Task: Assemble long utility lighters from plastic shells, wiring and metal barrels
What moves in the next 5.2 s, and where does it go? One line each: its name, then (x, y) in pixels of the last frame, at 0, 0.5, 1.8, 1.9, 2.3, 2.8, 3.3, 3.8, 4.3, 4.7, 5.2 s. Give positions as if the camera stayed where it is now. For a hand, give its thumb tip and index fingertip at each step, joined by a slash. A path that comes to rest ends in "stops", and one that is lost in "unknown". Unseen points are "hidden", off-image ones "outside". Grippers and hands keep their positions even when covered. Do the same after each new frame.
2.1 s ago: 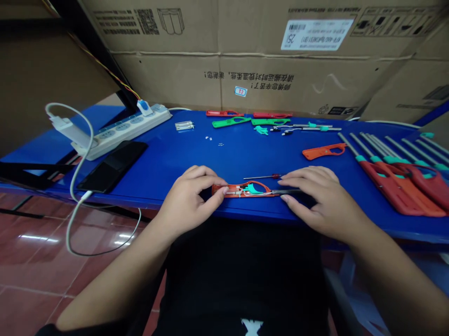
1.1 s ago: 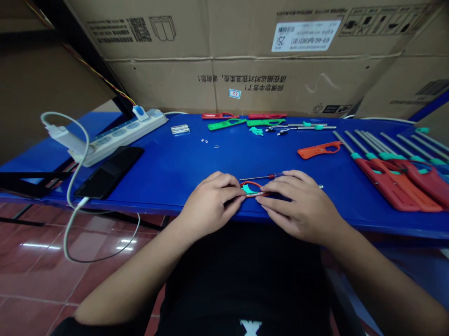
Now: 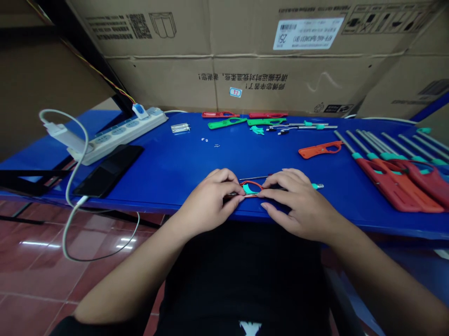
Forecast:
left hand: (243, 197)/(247, 197) (242, 197)/(247, 197) (242, 197)/(247, 200) (242, 197)/(247, 199) (242, 198)/(247, 198) (241, 199)/(246, 189) (221, 193)/(226, 191) (222, 194)/(228, 190) (221, 192)/(225, 189) (221, 191)/(223, 195) (221, 190)/(221, 194)
right hand: (266, 204)/(256, 197) (265, 204)/(257, 199) (258, 205)/(251, 199) (263, 203)/(256, 199) (265, 202)/(256, 198) (285, 193)/(279, 184) (283, 194)/(277, 187) (280, 197)/(274, 190) (277, 197)/(272, 188) (251, 200)/(240, 191) (239, 199)/(232, 191)

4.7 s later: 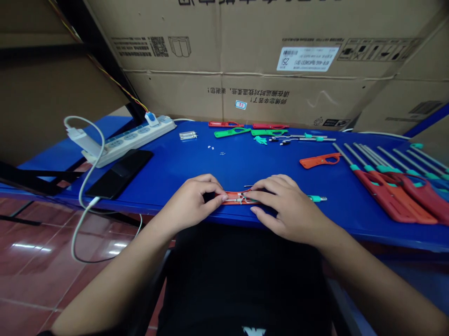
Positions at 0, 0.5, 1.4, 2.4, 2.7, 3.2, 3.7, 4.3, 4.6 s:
orange plastic shell half: (319, 161) (319, 161) (319, 161) (319, 161) (319, 161) (319, 161) (319, 161) (289, 169) (261, 177)
left hand: (227, 197)/(228, 200) (227, 195)/(226, 199) (234, 206)/(237, 186) (230, 201)/(238, 189) (230, 202)/(236, 185) (228, 191)/(231, 180) (226, 188)/(229, 181) (226, 184)/(229, 177) (237, 181)/(240, 162)
right hand: (256, 206)/(244, 198) (244, 205)/(237, 197) (306, 192)/(299, 187) (281, 195)/(273, 185) (294, 151)/(289, 147) (275, 130)/(274, 130) (278, 134)/(276, 132) unknown

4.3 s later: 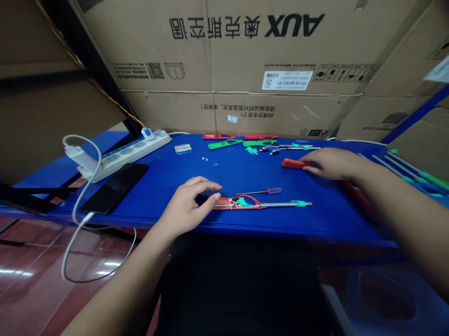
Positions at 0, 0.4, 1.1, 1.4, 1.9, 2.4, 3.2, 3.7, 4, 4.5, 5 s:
orange lighter body with metal barrel: (251, 203) (250, 205) (251, 204) (250, 204) (248, 203) (249, 210) stops
orange plastic shell half: (274, 179) (247, 188) (233, 202) (231, 202) (231, 201) (231, 208) stops
left hand: (219, 194)/(222, 188) (229, 191)/(231, 173) (223, 214)/(222, 197) (223, 216)/(223, 196) (225, 210)/(230, 198) (222, 218)/(227, 207) (226, 222)/(231, 204) (226, 219)/(232, 204) (226, 219)/(232, 205) (226, 220)/(231, 205) (229, 221)/(231, 203)

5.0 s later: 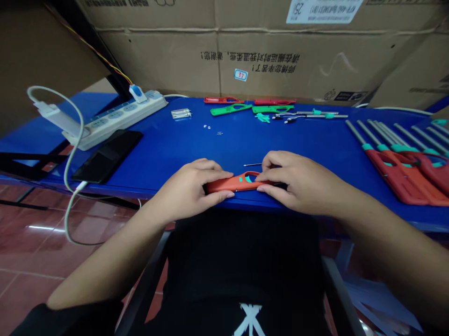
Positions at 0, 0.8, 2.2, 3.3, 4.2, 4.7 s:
orange plastic shell half: (237, 182) (216, 159) stops
left hand: (233, 195)/(236, 176) (233, 182)/(235, 172) (240, 190)/(248, 188) (238, 190)/(248, 191) (238, 191)/(248, 193) (238, 191)/(249, 186)
right hand: (260, 186)/(254, 184) (267, 195)/(258, 192) (268, 191)/(261, 188) (269, 188)/(263, 191) (269, 190)/(260, 190) (276, 187)/(271, 180)

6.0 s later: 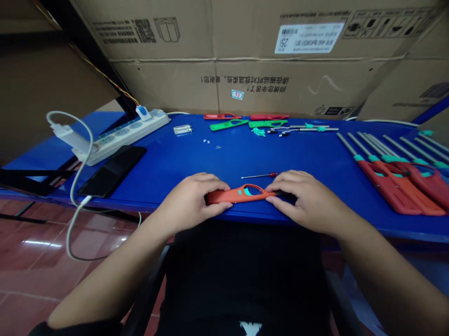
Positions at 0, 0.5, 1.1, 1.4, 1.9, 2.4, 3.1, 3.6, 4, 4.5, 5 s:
orange lighter body with metal barrel: (255, 195) (255, 196) (262, 192) (258, 191) (252, 191) (254, 193) (250, 199) (254, 193) (259, 157) (247, 155) (225, 169)
orange plastic shell half: (239, 194) (239, 194) (245, 192) (242, 192) (237, 189) (239, 193) (233, 199) (239, 196) (249, 181) (252, 182) (237, 186)
left hand: (230, 206)/(231, 192) (230, 206)/(232, 190) (231, 205)/(232, 192) (245, 204)/(241, 183) (229, 193)/(238, 175) (229, 196)/(239, 178) (235, 210)/(231, 188) (241, 211)/(231, 201) (244, 183)/(249, 191) (256, 189)/(264, 198) (234, 162)/(225, 189)
right hand: (268, 198)/(262, 193) (267, 195)/(264, 195) (277, 194)/(269, 190) (272, 199)/(261, 189) (319, 198)/(315, 191) (270, 197)/(265, 196) (266, 204)/(261, 197) (274, 197)/(262, 187) (250, 205)/(258, 169) (241, 227)/(240, 167) (244, 206)/(232, 172)

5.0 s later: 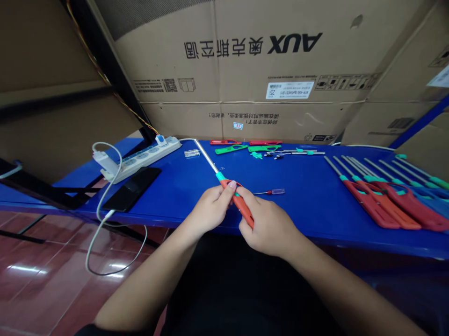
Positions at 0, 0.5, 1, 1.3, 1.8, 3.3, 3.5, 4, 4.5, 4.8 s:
orange lighter body with metal barrel: (229, 187) (227, 187) (222, 187) (219, 186) (230, 192) (227, 181) (229, 180) (221, 198) (213, 200) (214, 200)
orange plastic shell half: (239, 201) (236, 200) (233, 196) (234, 197) (242, 199) (239, 184) (239, 184) (233, 203) stops
left hand: (237, 181)/(229, 204) (234, 181)/(226, 204) (231, 182)/(226, 206) (222, 179)/(221, 203) (236, 198)/(239, 197) (233, 179)/(233, 186) (235, 184)/(235, 199) (234, 212)/(238, 191) (228, 205)/(231, 191) (227, 206)/(230, 192)
right hand: (246, 219)/(234, 189) (240, 210)/(231, 189) (233, 204)/(228, 189) (238, 214)/(235, 190) (238, 211)/(242, 212) (233, 181)/(235, 196) (233, 180)/(238, 194) (232, 200)/(232, 203) (223, 170)/(224, 166) (220, 170)/(221, 166)

